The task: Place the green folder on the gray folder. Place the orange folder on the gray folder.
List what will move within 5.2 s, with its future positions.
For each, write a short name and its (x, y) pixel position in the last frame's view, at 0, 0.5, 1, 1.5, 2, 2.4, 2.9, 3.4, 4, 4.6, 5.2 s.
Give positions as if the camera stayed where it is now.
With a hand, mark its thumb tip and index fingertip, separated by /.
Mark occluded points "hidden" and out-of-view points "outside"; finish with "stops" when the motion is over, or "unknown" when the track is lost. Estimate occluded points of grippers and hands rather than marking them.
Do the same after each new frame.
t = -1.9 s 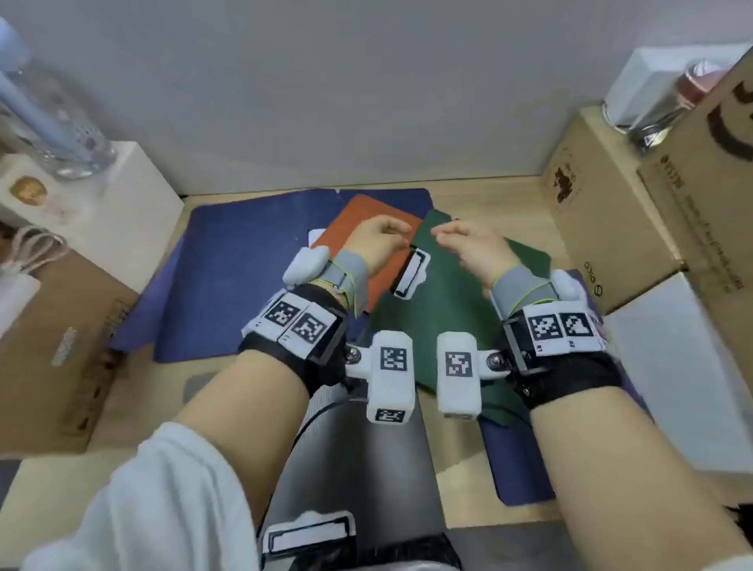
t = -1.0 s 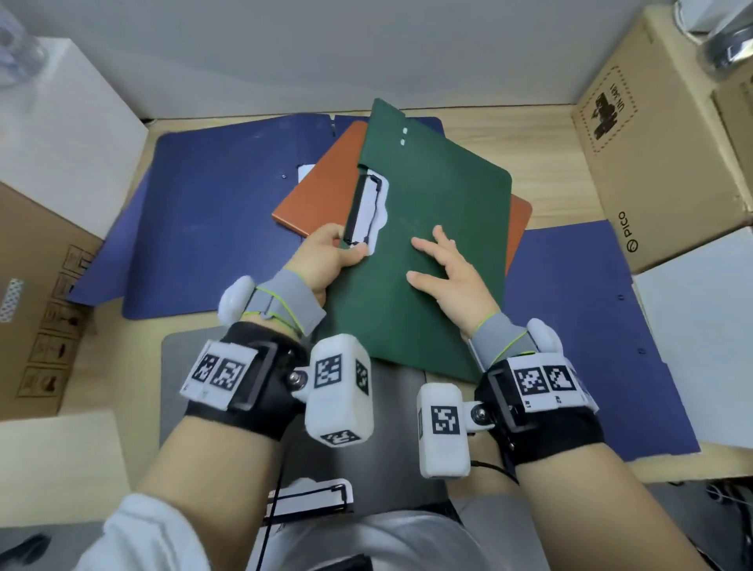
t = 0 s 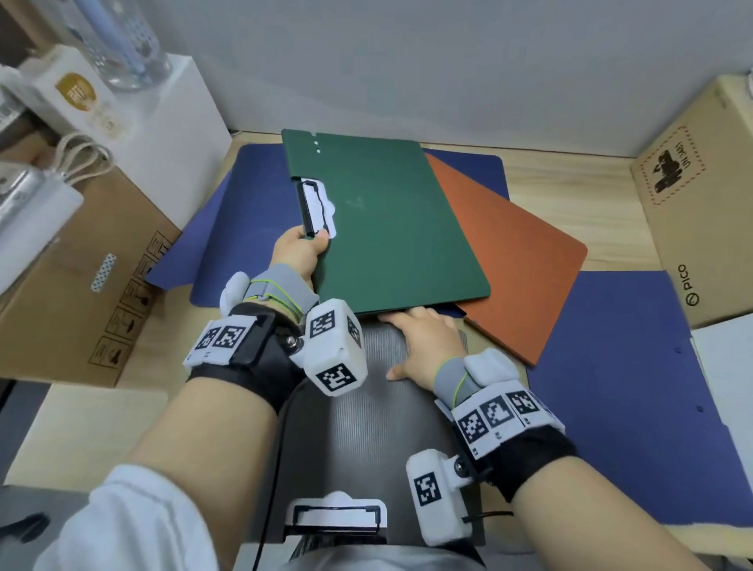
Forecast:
dark green folder: (382, 221) (379, 189) (432, 146) (375, 198) (330, 323) (468, 253) (411, 354) (436, 348) (360, 164) (374, 158) hidden
gray folder: (371, 424) (373, 424) (422, 294) (439, 335) (431, 285) (391, 278) (337, 271) (360, 268) (254, 226) (294, 184) (294, 184)
orange folder: (518, 259) (518, 259) (518, 259) (518, 259) (518, 259) (518, 259) (484, 244) (526, 207) (381, 247) (388, 291) (441, 259)
left hand: (326, 234)/(331, 230) (313, 203)/(319, 198) (308, 239)/(321, 235) (314, 285)/(324, 277) (349, 275)/(368, 291) (336, 291)/(332, 288) (279, 295)/(270, 297) (299, 293)/(300, 292) (296, 299)/(300, 300) (344, 275)/(292, 200) (470, 190)/(451, 164)
right hand: (382, 371)/(381, 308) (407, 350)/(411, 334) (518, 246)/(530, 239) (522, 305)/(518, 301) (501, 282)/(500, 275) (483, 285)/(512, 269) (523, 287)/(542, 303) (562, 225)/(581, 208) (430, 355)/(415, 296) (446, 319)/(487, 270) (486, 202)/(512, 144)

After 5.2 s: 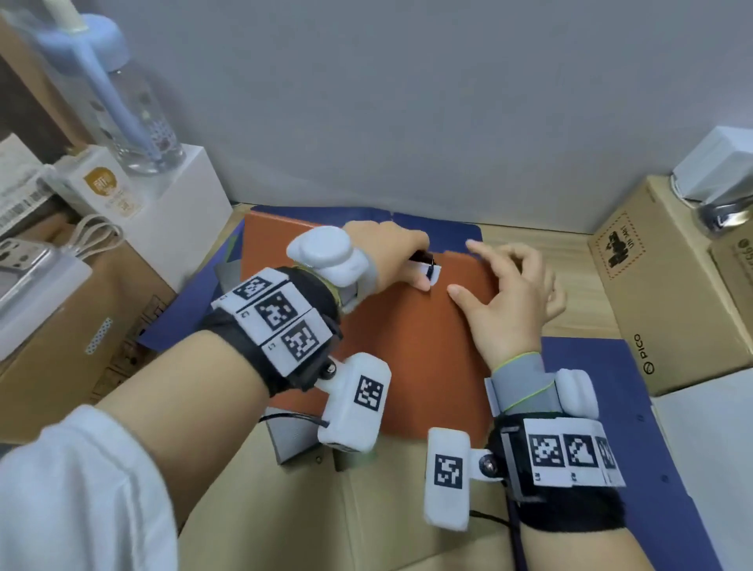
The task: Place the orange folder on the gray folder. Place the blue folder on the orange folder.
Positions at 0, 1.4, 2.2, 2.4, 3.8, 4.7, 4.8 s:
dark green folder: hidden (391, 270) (490, 472) (524, 539) hidden hidden hidden
orange folder: (406, 336) (322, 338) (449, 411) (453, 420) (451, 410) (399, 433) (393, 452)
dark blue folder: (618, 400) (618, 400) (618, 400) (592, 443) (531, 292) (477, 399) (459, 396)
left hand: (434, 273)/(419, 249) (285, 325)/(274, 342) (406, 374)/(384, 369) (407, 376)/(384, 381) (407, 347)/(391, 387) (405, 368)/(396, 398) (409, 369)/(405, 387)
right hand: (447, 285)/(467, 238) (387, 322)/(394, 332) (567, 420)/(614, 406) (602, 467)/(675, 456) (545, 351)/(549, 309) (493, 411)/(551, 380) (481, 411)/(539, 378)

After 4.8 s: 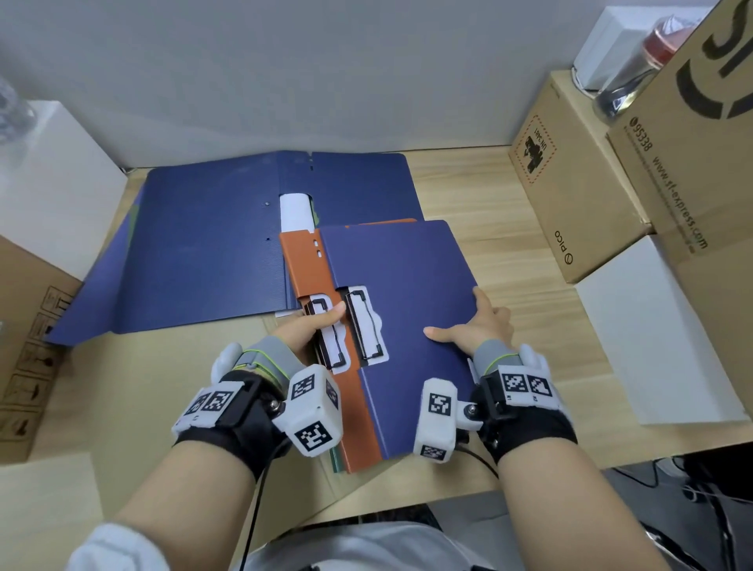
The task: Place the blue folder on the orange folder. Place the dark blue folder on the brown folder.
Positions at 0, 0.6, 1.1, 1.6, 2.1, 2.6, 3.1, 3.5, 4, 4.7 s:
orange folder: (347, 383) (342, 201) (428, 271) stops
dark blue folder: (402, 318) (437, 285) (526, 332) (526, 319) stops
dark blue folder: (247, 241) (247, 241) (247, 241) (247, 241) (247, 241) (266, 207) (260, 181) (243, 157) (220, 193) (357, 209)
left hand: (349, 304)/(351, 323) (403, 300)/(384, 277) (510, 345)/(491, 334) (429, 303)/(416, 314) (270, 289)/(267, 291) (262, 260)/(260, 231) (201, 259)/(193, 218) (248, 169)/(271, 186) (88, 170)/(217, 180) (328, 307)/(359, 244)
right hand: (427, 328)/(476, 288) (460, 299)/(512, 276) (543, 351)/(561, 332) (457, 302)/(468, 282) (346, 315)/(358, 278) (337, 259)/(342, 231) (330, 223)/(336, 202) (255, 207)/(262, 160) (352, 264)/(270, 209) (365, 271)/(365, 234)

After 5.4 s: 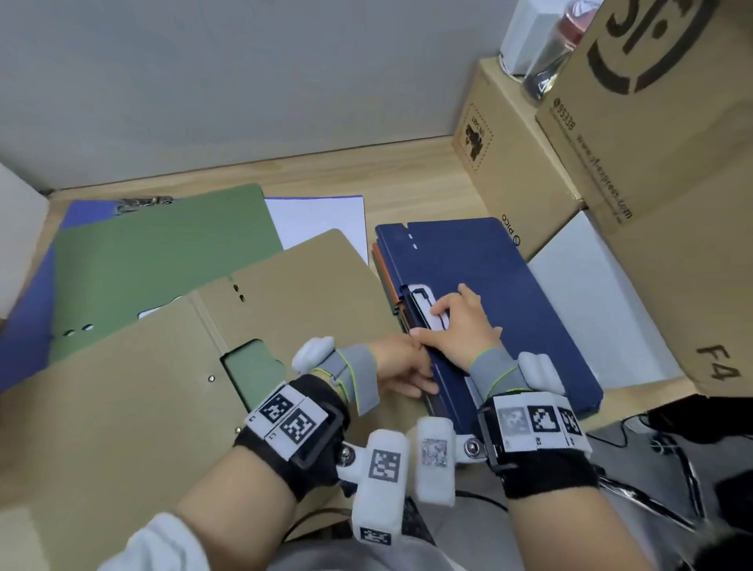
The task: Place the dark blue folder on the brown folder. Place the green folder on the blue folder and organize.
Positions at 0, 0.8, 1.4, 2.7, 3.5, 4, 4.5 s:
dark blue folder: (488, 300) (473, 306) (473, 306) (473, 306) (473, 306) (473, 306) hidden
tan brown folder: (206, 383) (215, 398) (185, 377) (450, 319) (461, 298) (426, 286) (426, 286)
olive green folder: (159, 259) (159, 259) (159, 259) (159, 259) (159, 259) (215, 344) (183, 233)
left hand: (426, 370)/(434, 365) (241, 386)/(182, 333) (188, 312)/(115, 244) (393, 306)/(395, 293) (374, 293)/(375, 308) (233, 352)/(218, 317) (159, 222)/(139, 171)
right hand: (410, 331)/(428, 316) (418, 331)/(425, 320) (265, 319)/(265, 279) (470, 298)/(494, 278) (395, 295)/(410, 253) (282, 301)/(292, 278) (255, 196)/(270, 169)

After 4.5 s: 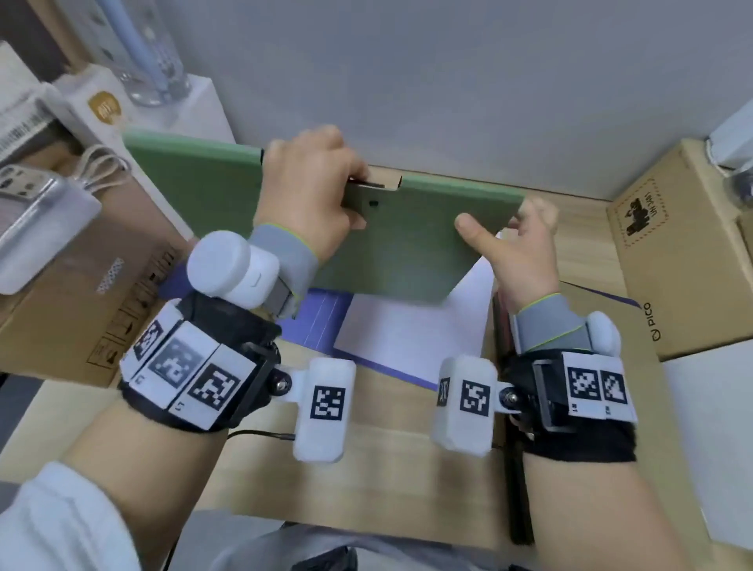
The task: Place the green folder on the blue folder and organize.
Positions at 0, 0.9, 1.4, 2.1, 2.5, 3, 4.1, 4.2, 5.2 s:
olive green folder: (376, 230) (458, 220) (443, 210) (485, 206) (573, 174) (439, 238) (406, 264) (408, 257) (610, 402)
violet-blue folder with paper: (365, 324) (346, 274) (352, 268) (381, 285) (423, 242) (401, 336) (399, 371) (399, 371) (491, 503)
left hand: (365, 215)/(366, 168) (244, 281)/(191, 264) (231, 283)/(208, 257) (395, 238)/(382, 216) (465, 281)/(434, 262) (378, 315)/(364, 304) (365, 281)/(366, 281) (370, 269)/(368, 261) (535, 399)/(531, 397)
right hand: (450, 218)/(471, 199) (501, 266)/(509, 258) (480, 268)/(490, 260) (503, 249)/(501, 242) (577, 244)/(580, 235) (475, 312)/(440, 255) (439, 329)/(447, 313) (440, 328)/(445, 313) (634, 409)/(658, 406)

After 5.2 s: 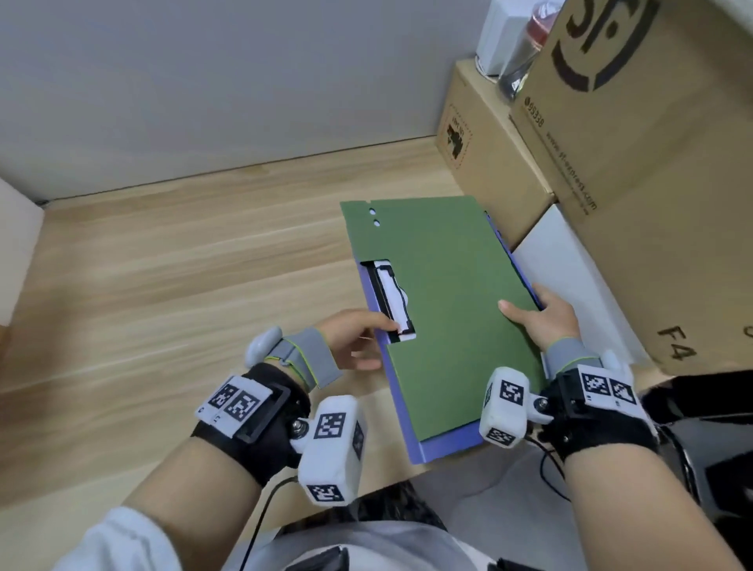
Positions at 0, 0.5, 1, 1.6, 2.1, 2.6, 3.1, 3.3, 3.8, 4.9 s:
dark green folder: hidden hidden hidden hidden hidden (297, 73) (298, 80) (302, 80) (295, 80) (326, 117)
gray folder: hidden hidden hidden hidden hidden (221, 86) (287, 92) (290, 90) (284, 89) (327, 128)
orange folder: hidden hidden hidden hidden hidden (204, 108) (301, 110) (303, 107) (304, 103) (343, 147)
dark blue folder: hidden hidden hidden hidden hidden hidden (237, 122) (240, 117) (240, 112) (300, 160)
dark blue folder: hidden hidden hidden hidden hidden hidden (308, 132) (309, 126) (310, 121) (348, 172)
tan brown folder: hidden hidden hidden hidden hidden hidden (245, 138) (248, 127) (245, 121) (296, 177)
olive green folder: (447, 306) (449, 306) (426, 312) (368, 323) (364, 307) (338, 197) (333, 250) (341, 244) (329, 239) (358, 261)
violet-blue folder with paper: (412, 436) (402, 402) (348, 358) (283, 316) (275, 292) (357, 312) (296, 177) (297, 162) (295, 149) (336, 204)
left hand: (400, 331)/(394, 330) (415, 319)/(417, 324) (377, 330)/(385, 332) (319, 329)/(324, 335) (299, 321)/(306, 308) (255, 311)/(263, 264) (199, 327)/(234, 234) (218, 305)/(225, 199) (219, 284)/(224, 195) (291, 355)/(283, 322)
right hand: (489, 303)/(514, 292) (496, 299)/(520, 295) (473, 295)/(494, 317) (427, 300)/(445, 333) (410, 287)/(415, 313) (396, 212)/(431, 177) (400, 232)/(432, 180) (406, 221)/(433, 179) (394, 222)/(425, 183) (378, 281)/(427, 229)

